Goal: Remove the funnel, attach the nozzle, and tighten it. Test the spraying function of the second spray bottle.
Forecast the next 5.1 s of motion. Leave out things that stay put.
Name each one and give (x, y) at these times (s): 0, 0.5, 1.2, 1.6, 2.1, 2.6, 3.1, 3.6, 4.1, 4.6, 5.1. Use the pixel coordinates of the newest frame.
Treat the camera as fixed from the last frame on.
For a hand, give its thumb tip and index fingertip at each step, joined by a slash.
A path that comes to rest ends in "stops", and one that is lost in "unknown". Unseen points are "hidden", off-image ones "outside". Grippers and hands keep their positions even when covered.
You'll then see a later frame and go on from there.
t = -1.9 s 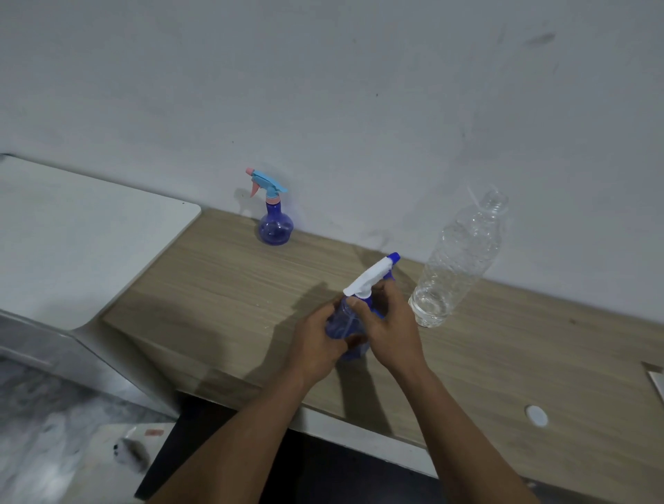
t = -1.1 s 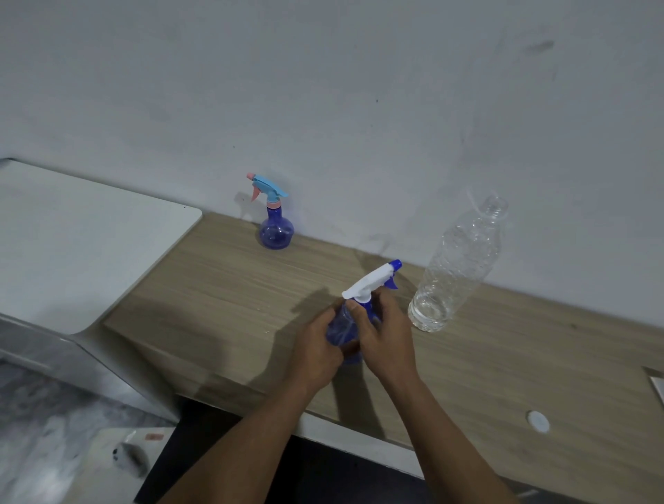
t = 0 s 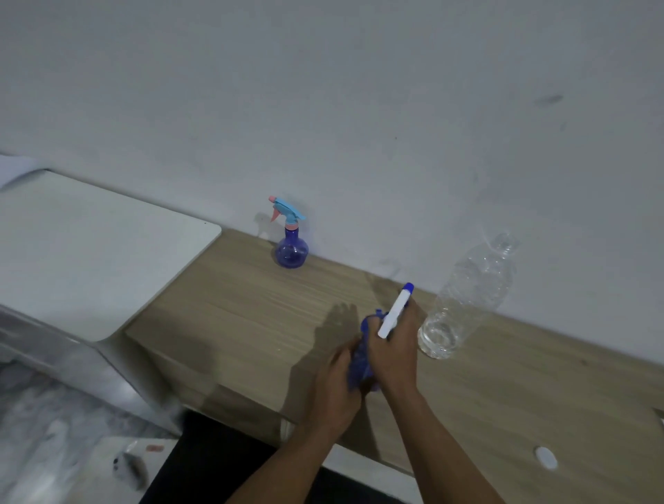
blue spray bottle with white nozzle: (363, 356) (362, 415) outside outside outside outside outside outside outside outside outside
left hand: (359, 376)/(358, 337) (298, 365)/(295, 346) (236, 405)/(224, 386) (237, 410)/(227, 389) (241, 421)/(233, 397) (241, 423)/(233, 401) (243, 425)/(235, 403) (237, 433)/(233, 409) (254, 411)/(240, 380) (264, 381)/(246, 352) (254, 391)/(239, 361)
right hand: (376, 321)/(389, 295) (351, 340)/(350, 328) (312, 429)/(326, 445) (315, 436)/(331, 455) (320, 447)/(336, 473) (323, 446)/(339, 457) (325, 441)/(341, 460) (327, 460)/(341, 498) (321, 426)/(335, 454) (322, 415)/(342, 427) (317, 437)/(337, 448)

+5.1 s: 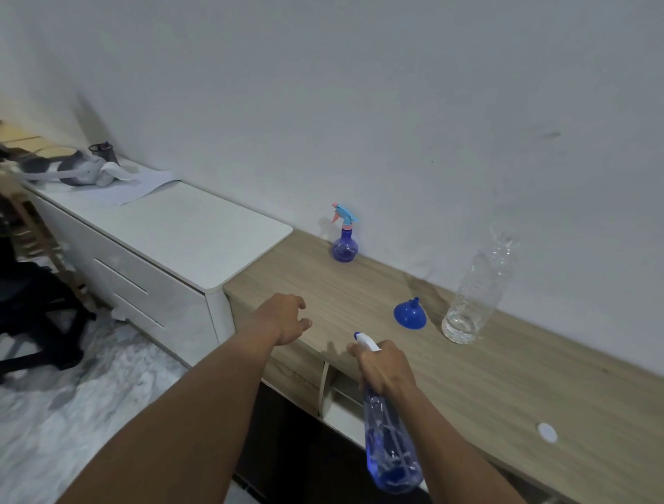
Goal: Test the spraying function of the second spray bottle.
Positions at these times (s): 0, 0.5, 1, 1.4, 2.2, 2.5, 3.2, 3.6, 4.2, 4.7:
blue spray bottle with white nozzle: (387, 428) (382, 430) (362, 412) (362, 418) (379, 438) (385, 428) (371, 437) (380, 433) (386, 430) (368, 346)
left hand: (311, 318)/(302, 302) (310, 323)/(302, 307) (308, 329)/(300, 313) (308, 330)/(300, 314) (309, 330)/(301, 314) (309, 329)/(300, 314) (308, 336)/(300, 321) (310, 334)/(301, 319) (313, 326)/(304, 311) (322, 315)/(325, 295)
right hand: (351, 344)/(363, 361) (350, 344)/(362, 362) (358, 341)/(364, 365) (352, 351)/(356, 368) (348, 354)/(362, 379) (350, 340)/(361, 363) (352, 357)/(365, 384) (351, 349)/(363, 376) (349, 344)/(363, 368) (361, 292)/(366, 293)

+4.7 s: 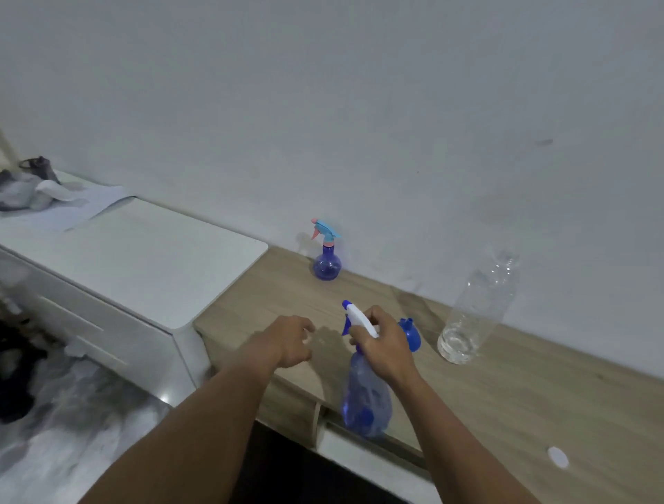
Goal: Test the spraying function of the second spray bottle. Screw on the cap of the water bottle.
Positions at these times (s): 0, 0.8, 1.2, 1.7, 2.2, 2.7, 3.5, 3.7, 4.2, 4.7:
blue spray bottle with white nozzle: (366, 389) (367, 273) (370, 267) stops
white bottle cap: (558, 457) (558, 457) (558, 457) (558, 457) (558, 457) (554, 394) (546, 280) (525, 246) (510, 251) (511, 251)
left hand: (311, 356)/(313, 330) (361, 284)/(359, 266) (365, 278)/(359, 255) (378, 292)/(384, 283) (466, 333)/(459, 293) (488, 335)/(461, 282) (514, 325)/(468, 271) (512, 317)/(468, 269) stops
right hand: (355, 331)/(361, 332) (377, 242)/(373, 236) (378, 239)/(387, 221) (394, 284)/(409, 274) (484, 367)/(502, 359) (543, 446)/(549, 432) (549, 284)/(543, 271) (532, 247)/(521, 235) (514, 251)/(505, 240) (501, 249)/(506, 245)

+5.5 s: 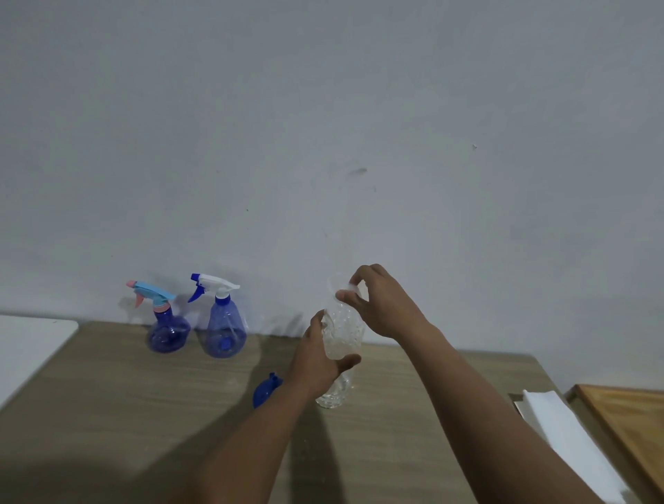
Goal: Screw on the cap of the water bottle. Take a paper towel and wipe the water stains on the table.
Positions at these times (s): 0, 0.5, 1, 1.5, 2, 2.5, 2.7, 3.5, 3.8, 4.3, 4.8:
clear plastic water bottle: (342, 341) (342, 343) (340, 343) (340, 342) (339, 328) (333, 301) (335, 301) (340, 308) stops
white bottle cap: (356, 291) (354, 294) (352, 293) (351, 292) (351, 279) (344, 259) (344, 259) (340, 260) hidden hidden hidden
blue funnel: (266, 392) (266, 392) (266, 392) (275, 391) (283, 390) (283, 349) (282, 350) (277, 351) (277, 351) hidden hidden
left hand: (363, 356)/(324, 310) (364, 358)/(324, 310) (370, 358)/(326, 310) (319, 376)/(299, 328) (289, 399)/(275, 370) (286, 356)/(275, 334) (285, 353)/(270, 330) (448, 395)/(453, 376) (516, 415)/(520, 398) (562, 418)/(565, 403) (558, 431)/(573, 406)
right hand: (340, 290)/(352, 286) (339, 293)/(353, 291) (343, 294)/(351, 289) (326, 352)/(370, 304) (331, 335)/(369, 301) (325, 309)/(361, 282) (319, 314)/(362, 285) (496, 434)/(513, 440) (565, 463)/(576, 465) (599, 459)/(601, 453) (605, 470)/(607, 462)

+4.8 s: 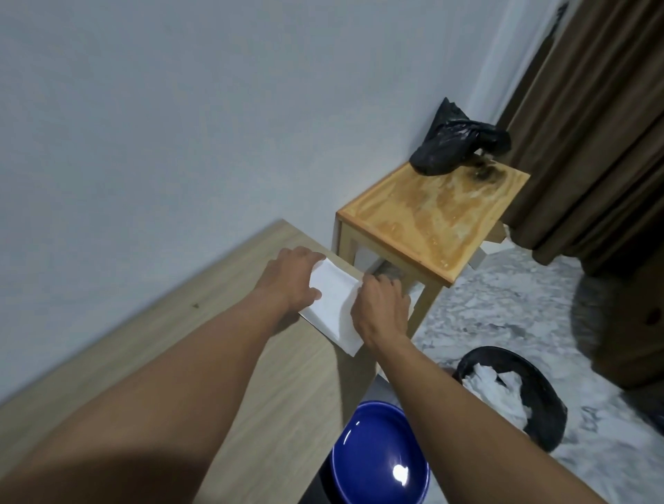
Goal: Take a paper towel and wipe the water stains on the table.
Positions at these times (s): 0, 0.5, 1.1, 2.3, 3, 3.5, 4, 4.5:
white paper towel sheet: (334, 299) (337, 285) (338, 258) (331, 245) (333, 211) (277, 197) outside hidden
left hand: (318, 291)/(321, 253) (324, 257)/(323, 255) (305, 212)/(306, 217) (295, 185)/(298, 190) (293, 152)/(302, 155) (188, 157)/(198, 159) unknown
right hand: (363, 297)/(364, 286) (373, 276)/(364, 277) (377, 237)/(369, 242) (389, 200)/(375, 205) (408, 181)/(390, 180) (353, 164)/(335, 163) outside unknown

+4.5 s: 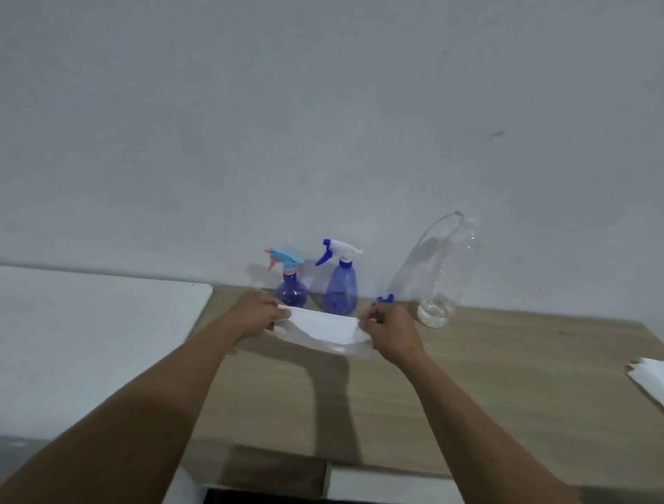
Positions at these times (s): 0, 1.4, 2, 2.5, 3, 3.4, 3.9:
white paper towel sheet: (324, 330) (312, 350) (405, 349) (439, 361) (398, 380) (317, 370) (245, 380)
left hand: (287, 315)/(286, 319) (304, 344)/(299, 321) (404, 347)/(396, 327) (438, 364)/(425, 339) (387, 384)/(382, 355) (309, 380)/(306, 349) (231, 393)/(232, 361)
right hand: (364, 325)/(361, 326) (311, 357)/(321, 331) (410, 356)/(410, 337) (448, 372)/(446, 353) (406, 393)/(409, 369) (321, 382)/(332, 356) (254, 392)/(261, 364)

